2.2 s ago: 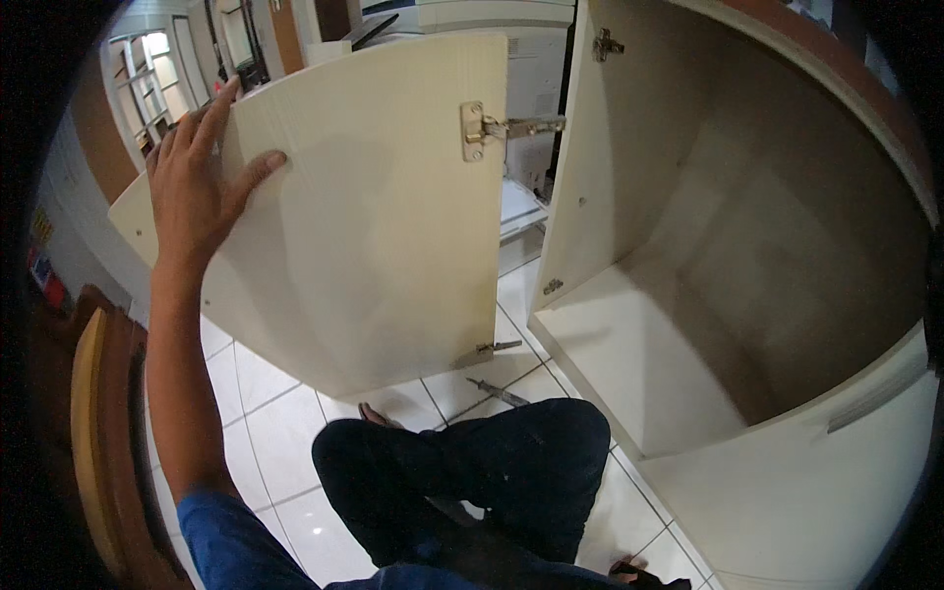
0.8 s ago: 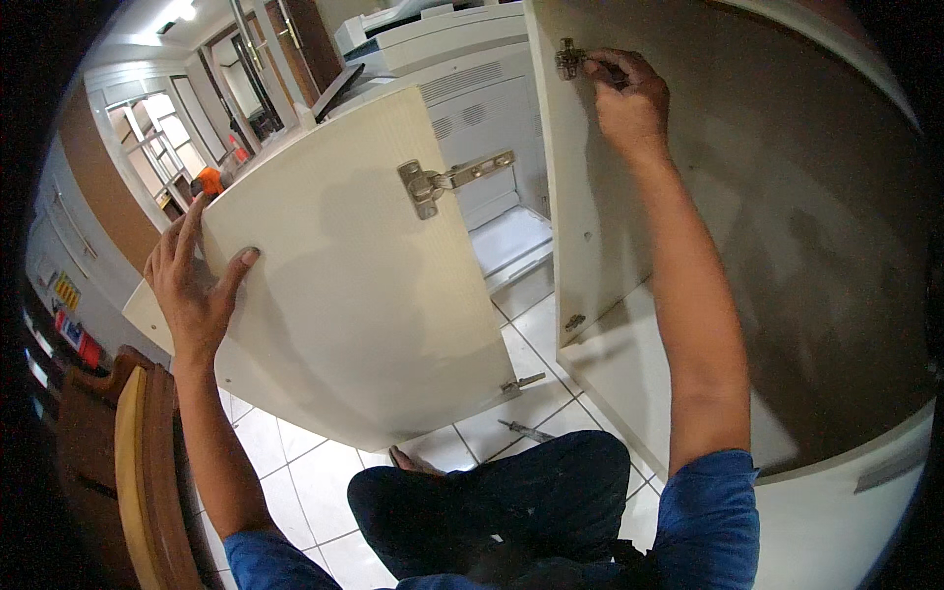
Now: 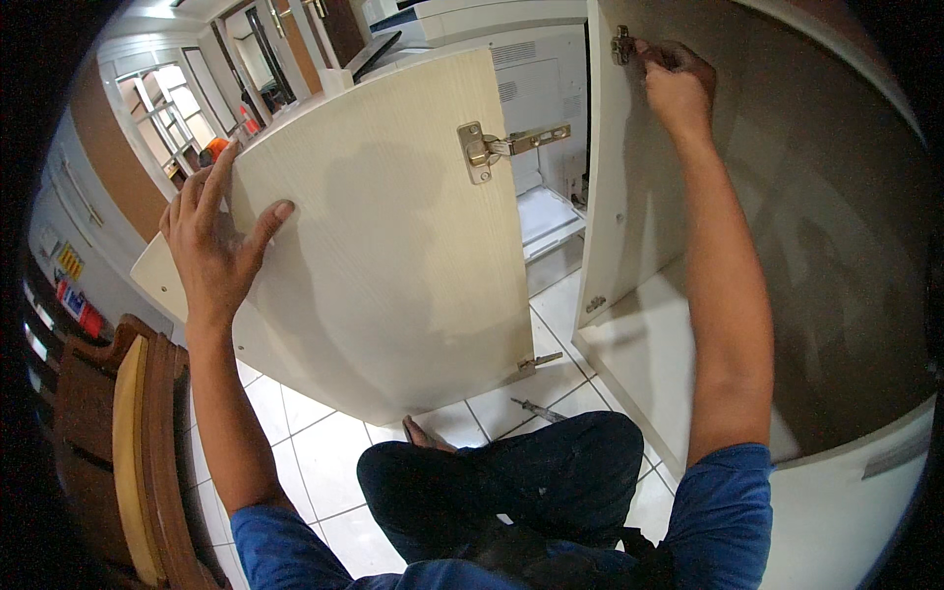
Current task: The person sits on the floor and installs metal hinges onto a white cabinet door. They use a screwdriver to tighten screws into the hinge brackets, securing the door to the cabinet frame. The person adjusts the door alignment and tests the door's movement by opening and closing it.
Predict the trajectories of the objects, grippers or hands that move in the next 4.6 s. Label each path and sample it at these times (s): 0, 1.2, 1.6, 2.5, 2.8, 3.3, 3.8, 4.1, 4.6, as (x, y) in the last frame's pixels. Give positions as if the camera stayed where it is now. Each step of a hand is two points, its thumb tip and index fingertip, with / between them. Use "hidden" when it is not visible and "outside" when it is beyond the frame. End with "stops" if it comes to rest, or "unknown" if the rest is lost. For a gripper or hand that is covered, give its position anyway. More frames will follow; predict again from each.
white cabinet door with metal hinges: (366, 254) (365, 267) (362, 285) (317, 290) (321, 281) (368, 276) (385, 270) (380, 270) (375, 278)
left hand: (275, 209)/(237, 144) (345, 119)/(294, 106) (368, 113)/(308, 120) (346, 114)/(297, 129) (346, 112)/(297, 126) (358, 103)/(293, 112) (319, 115)/(276, 93) (313, 125)/(265, 104) (329, 118)/(284, 116)
right hand: (639, 48)/(650, 54) (650, 61)/(667, 65) (659, 51)/(672, 49) (657, 47)/(676, 52) (653, 50)/(663, 50) (663, 56)/(679, 59) (644, 76)/(657, 72) (633, 45)/(646, 55) (642, 47)/(647, 57)

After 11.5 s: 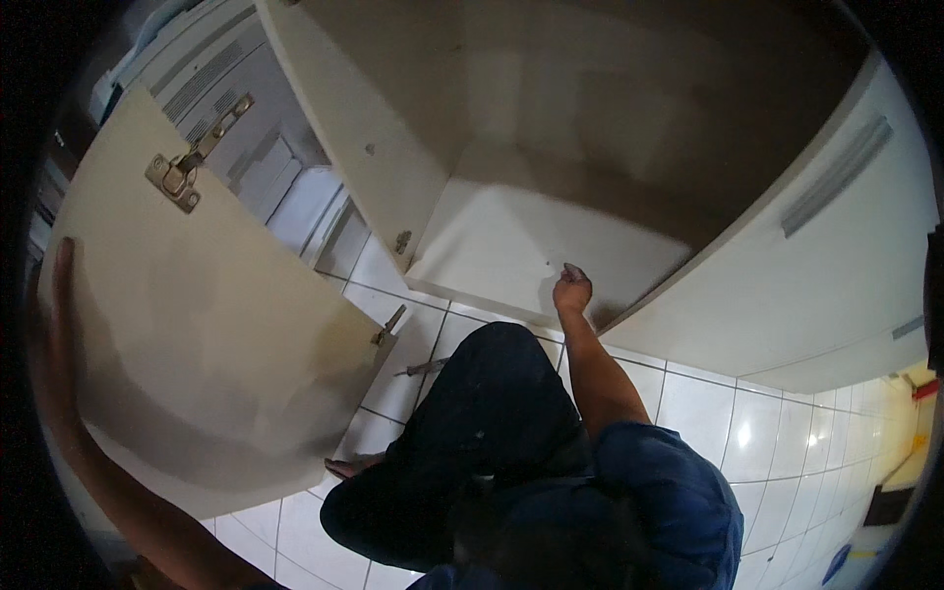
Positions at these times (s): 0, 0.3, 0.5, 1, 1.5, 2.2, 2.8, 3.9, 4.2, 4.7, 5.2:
right hand: (565, 274)/(565, 265) (522, 261)/(521, 258) (440, 241)/(443, 241) (414, 234)/(415, 244) (414, 238)/(416, 245) (414, 239)/(415, 243) (412, 238)/(412, 244) (414, 239)/(414, 242) (416, 239)/(416, 245) (415, 235)/(413, 239) (416, 236)/(414, 235)

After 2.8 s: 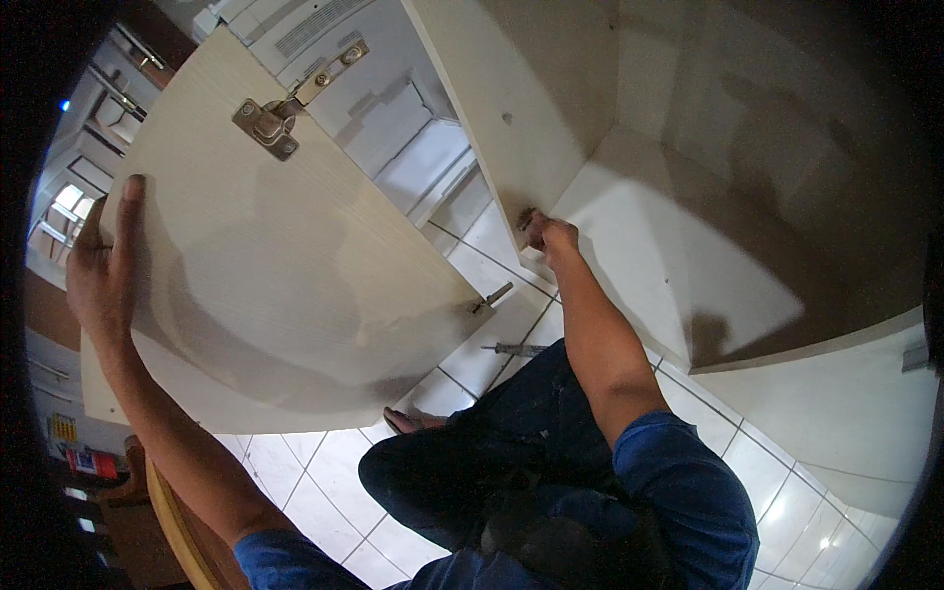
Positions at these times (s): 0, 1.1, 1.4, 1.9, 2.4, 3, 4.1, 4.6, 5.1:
white cabinet door with metal hinges: (280, 277) (280, 273) (279, 275) (271, 282) (270, 292) (243, 332) (242, 317) (250, 296) (261, 295)
left hand: (134, 197)/(98, 207) (140, 189)/(103, 200) (137, 189)/(105, 200) (136, 193)/(103, 203) (139, 199)/(101, 199) (143, 172)/(130, 199) (151, 187)/(120, 197) (145, 187)/(111, 203) (137, 199)/(103, 213)

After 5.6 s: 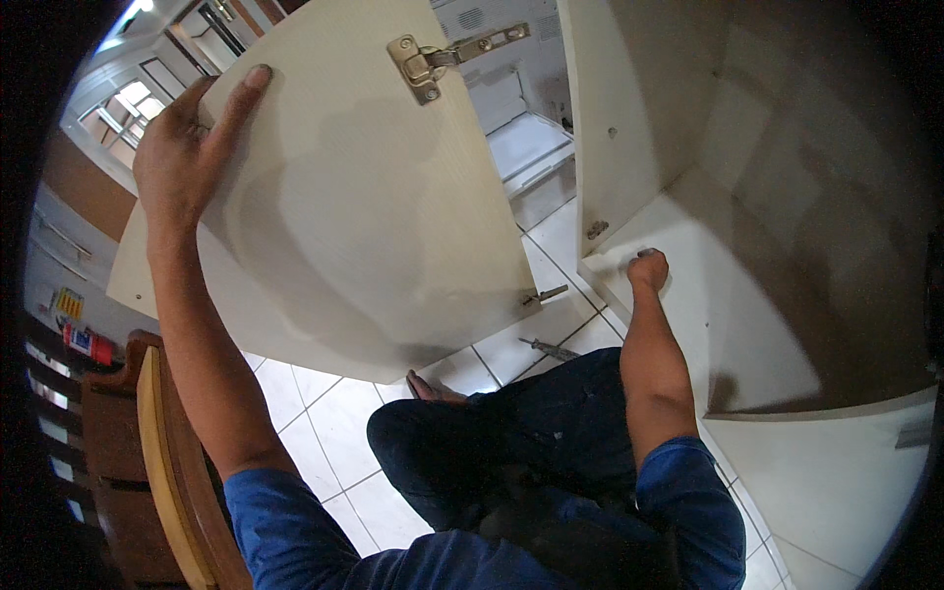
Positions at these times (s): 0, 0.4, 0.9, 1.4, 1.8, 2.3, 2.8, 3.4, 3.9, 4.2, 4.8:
white cabinet door with metal hinges: (351, 218) (335, 218) (322, 215) (330, 202) (333, 199) (335, 200) (338, 205) (355, 240) (342, 241) (345, 218) (352, 191)
left hand: (263, 83)/(210, 85) (275, 81)/(222, 83) (297, 64)/(240, 65) (316, 52)/(254, 57) (319, 51)/(257, 57) (319, 54)/(257, 59) (278, 88)/(245, 51) (263, 359)/(267, 342) (264, 367)/(273, 342) (261, 369)/(271, 337) (259, 370)/(267, 334)
right hand: (640, 262)/(642, 258) (631, 243)/(634, 239) (559, 54)/(516, 58) (533, 54)/(516, 46) (527, 54)/(516, 49) (524, 57)/(509, 50) (463, 114)/(478, 89) (524, 190)/(527, 182) (541, 292)/(543, 293) (557, 284)/(551, 283) (571, 260)/(571, 261)

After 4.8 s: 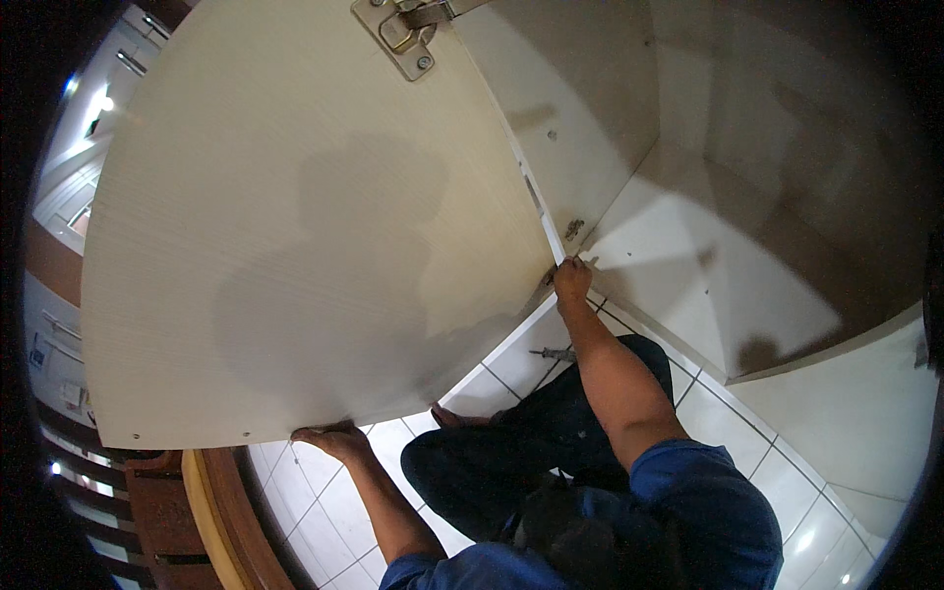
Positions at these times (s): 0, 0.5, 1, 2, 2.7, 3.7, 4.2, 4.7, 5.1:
white cabinet door with metal hinges: (332, 258) (332, 247) (328, 242) (341, 227) (333, 236) (326, 251) (326, 244) (337, 237) (339, 235)
left hand: (290, 441)/(291, 405) (290, 433)/(291, 401) (293, 429)/(296, 397) (286, 411)/(290, 381) (291, 415)/(294, 387) (289, 427)/(290, 400) (293, 421)/(293, 391) (293, 419)/(295, 390) (289, 409)/(295, 379)
right hand: (562, 263)/(562, 263) (566, 254)/(562, 257) (564, 246)/(563, 244) (574, 242)/(572, 240) (567, 241)/(567, 238) (561, 246)/(559, 243) (563, 240)/(561, 239) (569, 239)/(568, 237) (565, 246)/(566, 239)

